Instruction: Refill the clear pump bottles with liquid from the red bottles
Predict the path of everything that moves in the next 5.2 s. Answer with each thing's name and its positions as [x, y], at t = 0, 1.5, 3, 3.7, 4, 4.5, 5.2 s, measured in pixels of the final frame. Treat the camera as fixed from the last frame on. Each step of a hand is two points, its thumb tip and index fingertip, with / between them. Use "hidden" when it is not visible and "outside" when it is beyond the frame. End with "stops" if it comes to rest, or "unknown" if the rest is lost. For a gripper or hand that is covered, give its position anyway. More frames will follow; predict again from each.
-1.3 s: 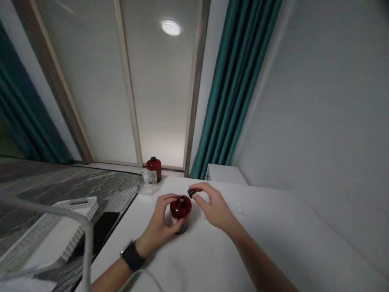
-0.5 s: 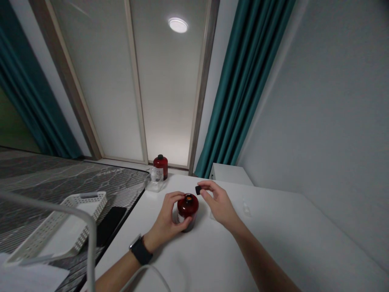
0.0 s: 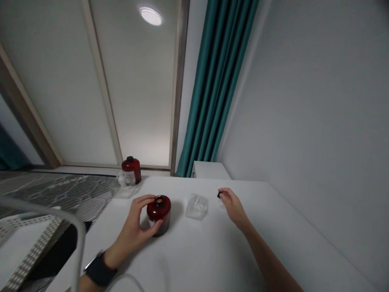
red bottle with white label: [159, 214] [158, 214] [175, 228] [201, 235] [209, 232] [209, 229] [215, 219]
small black bottle cap: [219, 195] [215, 202] [215, 202] [215, 202] [215, 202] [215, 202] hidden
left hand: [157, 216]/[154, 201] [158, 215]/[155, 200] [167, 236]/[169, 205] [177, 268]/[196, 228] [191, 238]/[199, 220] [200, 216]/[197, 191] [196, 217]/[194, 192]
right hand: [221, 194]/[218, 192] [220, 205]/[219, 195] [184, 238]/[184, 213] [196, 240]/[206, 216] [212, 233]/[216, 211] [205, 237]/[213, 210] [210, 222]/[216, 200]

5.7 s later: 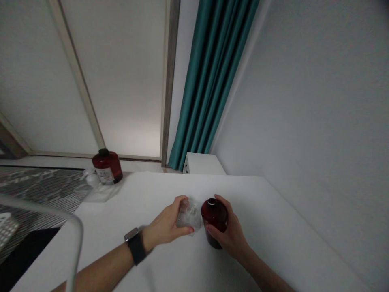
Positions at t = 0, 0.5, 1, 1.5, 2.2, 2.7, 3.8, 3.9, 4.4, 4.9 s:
left hand: [190, 229]/[188, 200] [193, 242]/[192, 200] [193, 236]/[192, 202] [192, 236]/[192, 202] [192, 236]/[192, 202] [191, 237]/[192, 208] [193, 241]/[190, 213] stops
right hand: [208, 225]/[213, 197] [209, 238]/[211, 197] [210, 233]/[213, 197] [214, 232]/[209, 199] [216, 236]/[205, 201] [217, 235]/[204, 201] [216, 233]/[202, 201] stops

